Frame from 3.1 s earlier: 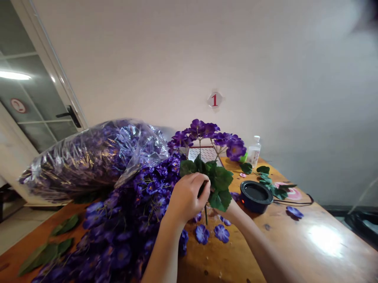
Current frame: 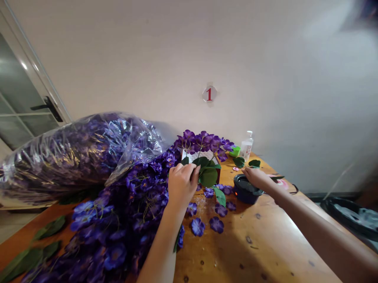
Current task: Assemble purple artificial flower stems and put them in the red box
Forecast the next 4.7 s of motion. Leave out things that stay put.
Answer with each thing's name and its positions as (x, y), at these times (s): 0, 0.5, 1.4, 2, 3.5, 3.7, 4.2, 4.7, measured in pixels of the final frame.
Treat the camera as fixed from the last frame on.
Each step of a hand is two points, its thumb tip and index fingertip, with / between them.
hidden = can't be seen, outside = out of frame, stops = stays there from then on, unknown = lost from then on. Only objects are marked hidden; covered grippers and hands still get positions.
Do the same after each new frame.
purple flower bouquet with green leaves: (204, 161) (204, 161) (204, 162) (208, 165) (207, 167) (204, 168) (200, 159) (199, 153)
purple flower sprig: hidden (247, 169) (278, 165) (234, 162) (236, 166) (233, 166) hidden hidden
left hand: (198, 168)/(197, 171) (198, 168)/(198, 171) (205, 172)/(202, 174) (215, 181)/(210, 184) (215, 182)/(208, 188) (212, 182)/(210, 188) (192, 168)/(191, 173) unknown

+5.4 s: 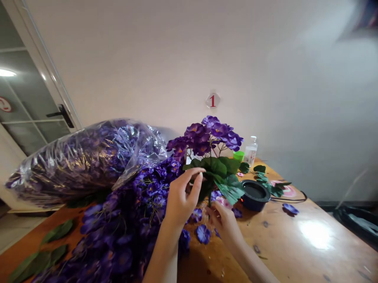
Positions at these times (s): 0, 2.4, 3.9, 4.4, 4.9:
purple flower bouquet with green leaves: (210, 160) (211, 172) (221, 158) (226, 166) (225, 179)
purple flower sprig: hidden (276, 193) (230, 176) (229, 192) (248, 192)
left hand: (202, 178)/(207, 176) (212, 184)/(213, 176) (225, 192)/(228, 185) (225, 201)/(230, 193) (231, 196)/(228, 197)
right hand: (207, 208)/(210, 215) (238, 189)/(251, 202) (220, 183)/(226, 165) (221, 209)/(214, 178) (230, 184)/(232, 180)

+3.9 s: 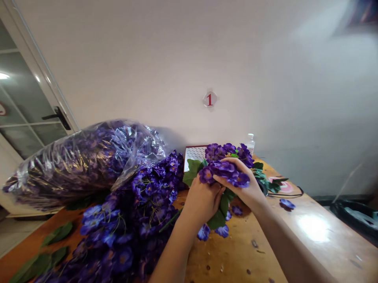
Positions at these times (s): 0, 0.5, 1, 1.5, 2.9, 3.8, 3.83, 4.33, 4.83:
purple flower bouquet with green leaves: (217, 156) (223, 164) (222, 176) (211, 168) (210, 160) (211, 156) (212, 157) (210, 160) (210, 170)
purple flower sprig: (226, 173) (225, 189) (244, 188) (265, 166) (249, 173) (265, 169) (268, 169) (253, 174) (296, 149)
left hand: (222, 189)/(224, 182) (223, 198)/(227, 190) (228, 193)/(225, 194) (204, 174)/(204, 172) (194, 169)/(195, 171) (192, 172)/(194, 170) (192, 172)/(195, 170) (195, 172)/(196, 171) (203, 174)/(205, 176)
right hand: (216, 180)/(222, 163) (218, 205)/(211, 176) (226, 181)/(228, 177) (256, 163)/(258, 168) (243, 173)/(246, 176) (258, 163)/(260, 169) (259, 163)/(261, 169) (244, 172)/(253, 175) (300, 134)/(289, 147)

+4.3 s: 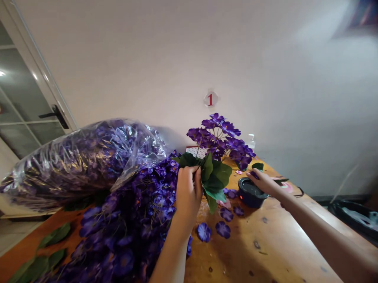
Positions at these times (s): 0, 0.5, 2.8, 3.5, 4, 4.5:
purple flower bouquet with green leaves: (214, 160) (213, 171) (222, 179) (222, 179) (195, 154) (198, 134)
purple flower sprig: (255, 175) (299, 150) (250, 163) (246, 167) hidden hidden
left hand: (198, 173)/(200, 172) (206, 174)/(207, 177) (216, 183)/(217, 186) (218, 182)/(220, 185) (193, 166)/(193, 171) (189, 166)/(190, 171)
right hand: (246, 172)/(254, 176) (304, 135)/(292, 148) (238, 156)/(238, 161) (229, 171)/(235, 162) (206, 209)/(202, 201) (198, 152)/(199, 150)

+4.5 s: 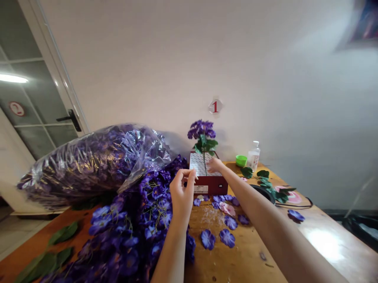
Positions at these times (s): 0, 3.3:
purple flower bouquet with green leaves: (203, 140) (200, 158)
pile of purple flower sprigs: (136, 224) (143, 233)
right hand: (203, 157)/(204, 155) (112, 213)/(107, 201)

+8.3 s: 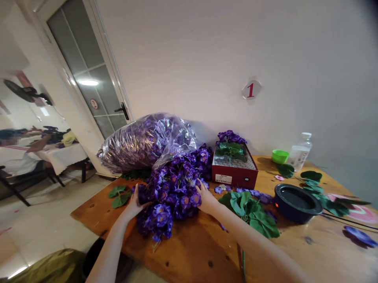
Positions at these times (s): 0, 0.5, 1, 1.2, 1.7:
pile of purple flower sprigs: (171, 193) (176, 198) (177, 196) (182, 196) (182, 196)
purple flower sprig: hidden (234, 184) (274, 169) (278, 171) (297, 179)
left hand: (151, 199)/(136, 184) (160, 245)/(134, 223) (167, 233)/(135, 221) (162, 238)/(147, 220) (291, 199)/(286, 203)

